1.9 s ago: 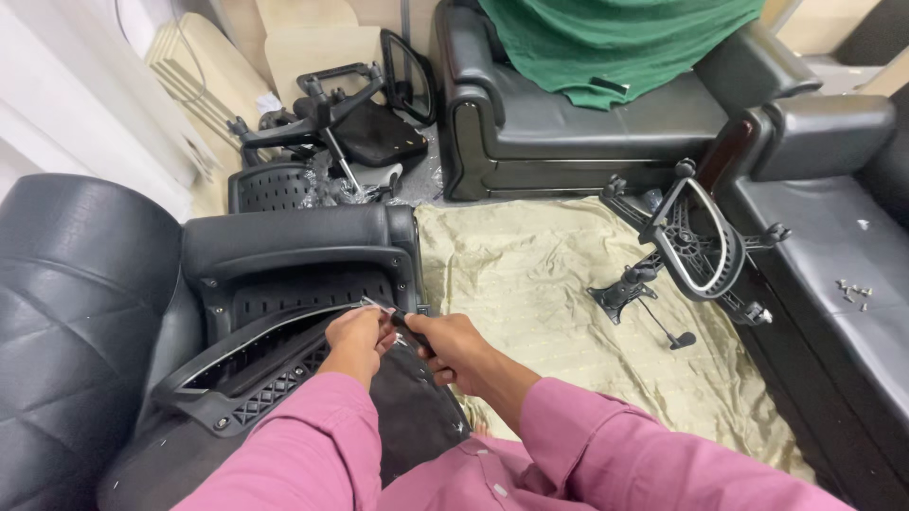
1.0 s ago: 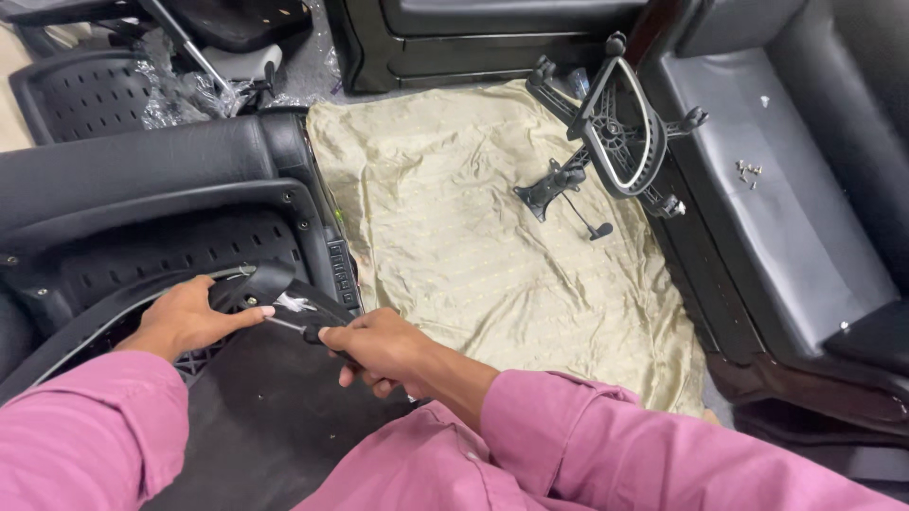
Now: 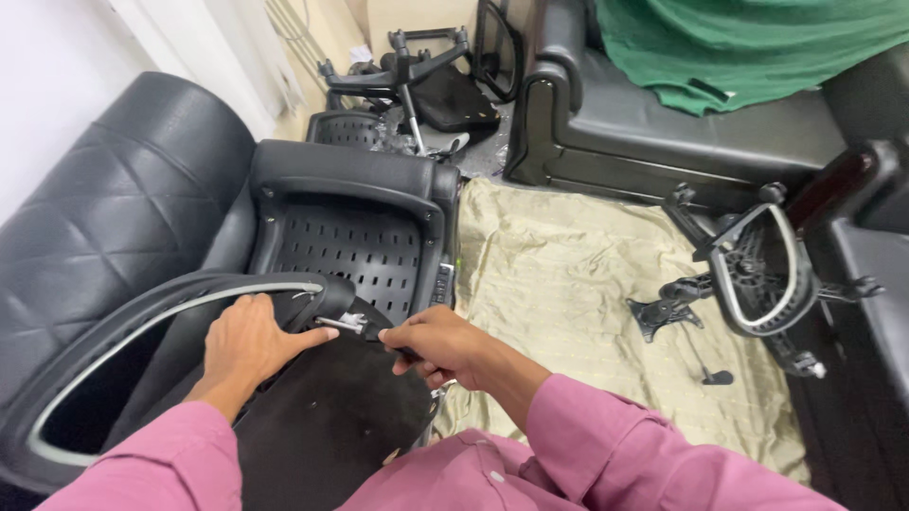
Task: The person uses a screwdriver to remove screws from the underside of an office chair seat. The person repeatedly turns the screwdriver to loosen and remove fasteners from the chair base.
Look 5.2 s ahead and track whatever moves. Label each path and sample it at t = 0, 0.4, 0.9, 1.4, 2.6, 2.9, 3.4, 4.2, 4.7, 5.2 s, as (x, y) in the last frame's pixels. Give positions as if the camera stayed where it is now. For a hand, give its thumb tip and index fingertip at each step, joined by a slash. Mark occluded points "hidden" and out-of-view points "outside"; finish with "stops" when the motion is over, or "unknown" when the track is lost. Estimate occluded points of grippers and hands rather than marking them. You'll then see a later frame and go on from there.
black-handled screwdriver: (372, 331) (390, 339) (347, 357) (192, 406) (184, 398) (166, 421) (145, 430) (161, 436) stops
black office chair seat with grey-trimmed frame: (249, 390) (252, 393) (199, 419) (19, 506) (21, 454) (21, 456) (39, 458) (4, 458) outside outside
left hand: (329, 336)/(260, 322) (333, 354)/(256, 326) (277, 383)/(227, 341) (114, 432)/(44, 378) (150, 379)/(154, 324) (150, 380)/(163, 363) (155, 378)/(172, 356) (157, 390)/(164, 377) (129, 390)/(169, 354) (142, 393)/(138, 368)
right hand: (381, 333)/(389, 352) (397, 342)/(408, 358) (358, 343)/(370, 363) (203, 393)/(221, 420) (188, 401)/(207, 406) (181, 422)/(188, 428) (169, 432)/(174, 449) (183, 442)/(185, 459) (185, 455)/(190, 470) (188, 452)/(187, 479)

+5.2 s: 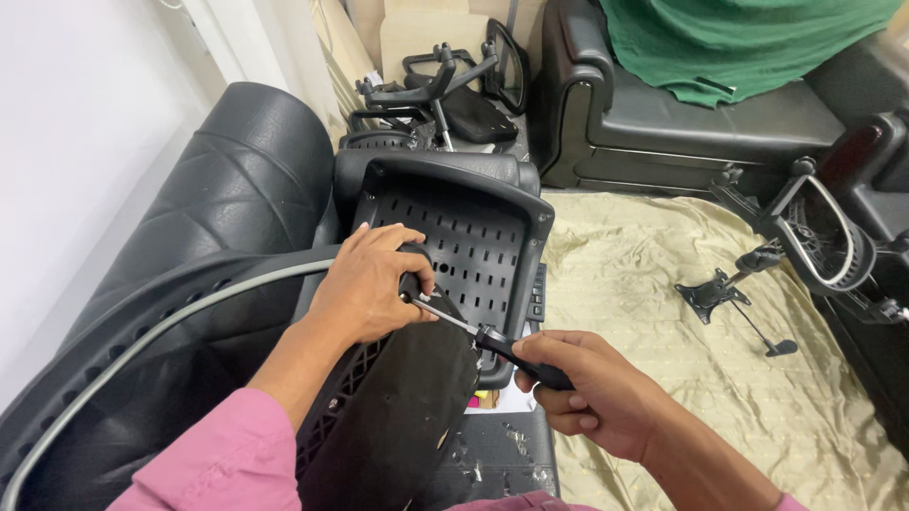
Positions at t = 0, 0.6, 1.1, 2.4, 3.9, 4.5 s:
left hand: (429, 318)/(422, 294) (423, 318)/(417, 300) (432, 312)/(415, 299) (420, 316)/(426, 307) (420, 303)/(419, 296) (417, 304)/(407, 301)
right hand: (527, 347)/(528, 374) (527, 344)/(529, 372) (538, 326)/(517, 346) (505, 326)/(502, 309) (534, 304)/(489, 353) (534, 337)/(522, 366)

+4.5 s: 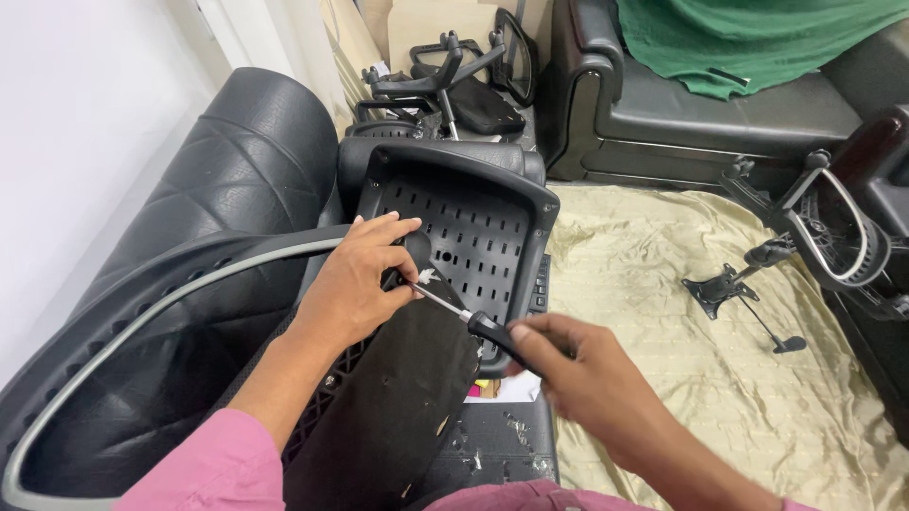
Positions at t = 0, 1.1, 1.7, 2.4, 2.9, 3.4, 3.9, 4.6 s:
black-handled screwdriver: (487, 328) (501, 315) (492, 330) (501, 325) (489, 326) (499, 308) (503, 305) (498, 322)
left hand: (414, 290)/(404, 287) (417, 291)/(417, 286) (416, 294)/(423, 285) (418, 288)/(419, 282) (415, 286)/(413, 284) stops
right hand: (531, 324)/(519, 353) (547, 294)/(508, 331) (524, 325)/(521, 344) (533, 302)/(487, 346) (525, 327)/(500, 341) (525, 329)/(528, 307) (539, 315)/(529, 305) (536, 314)/(529, 343)

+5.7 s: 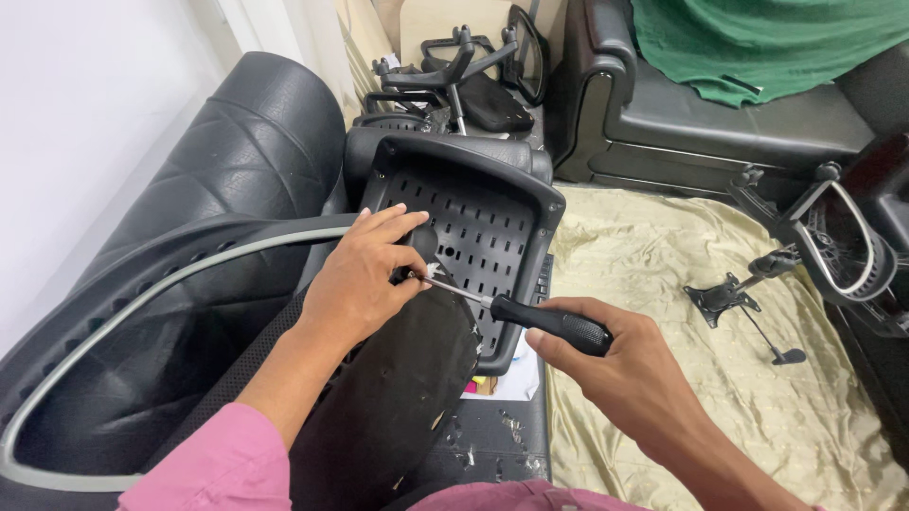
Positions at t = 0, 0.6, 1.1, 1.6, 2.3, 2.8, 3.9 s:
black office chair seat with grey-trimmed frame: (284, 355) (283, 347) (277, 352) (282, 352) (295, 354) (300, 348) (316, 330)
right hand: (526, 333)/(536, 320) (523, 328)/(527, 326) (522, 330)/(525, 329) (565, 307)/(531, 353) (548, 313)/(542, 296) (554, 302)/(528, 325) (576, 305)/(543, 326)

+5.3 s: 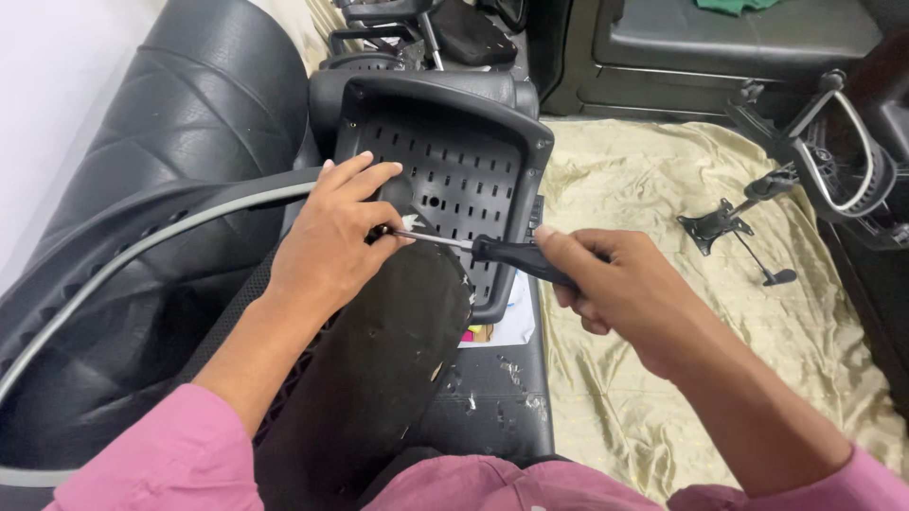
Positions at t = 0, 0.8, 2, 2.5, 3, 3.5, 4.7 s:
black office chair seat with grey-trimmed frame: (270, 334) (260, 329) (261, 320) (259, 315) (264, 310) (252, 330) (258, 313)
right hand: (549, 237)/(556, 275) (547, 212)/(529, 265) (555, 226)/(537, 244) (553, 233)/(526, 251) (567, 232)/(540, 261) (547, 224)/(544, 271) (562, 242)/(556, 285)

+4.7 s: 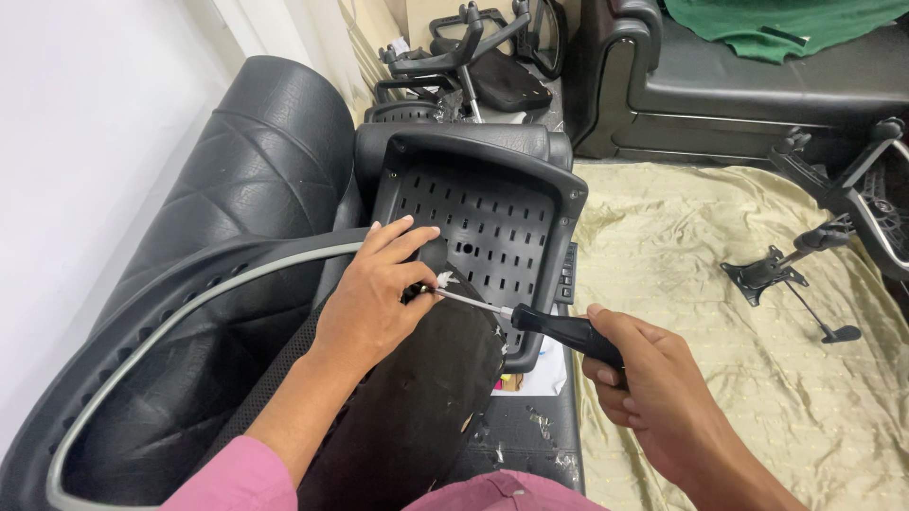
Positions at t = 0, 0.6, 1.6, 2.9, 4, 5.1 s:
black-handled screwdriver: (533, 319) (528, 327) (533, 338) (524, 350) (504, 371) (505, 368)
black office chair seat with grey-trimmed frame: (305, 369) (305, 369) (290, 397) (284, 406) (274, 420) (275, 412)
right hand: (597, 307)/(592, 349) (584, 322)/(562, 337) (606, 311)/(555, 355) (551, 387)/(566, 355) (564, 369)/(537, 392) (542, 389)/(536, 348)

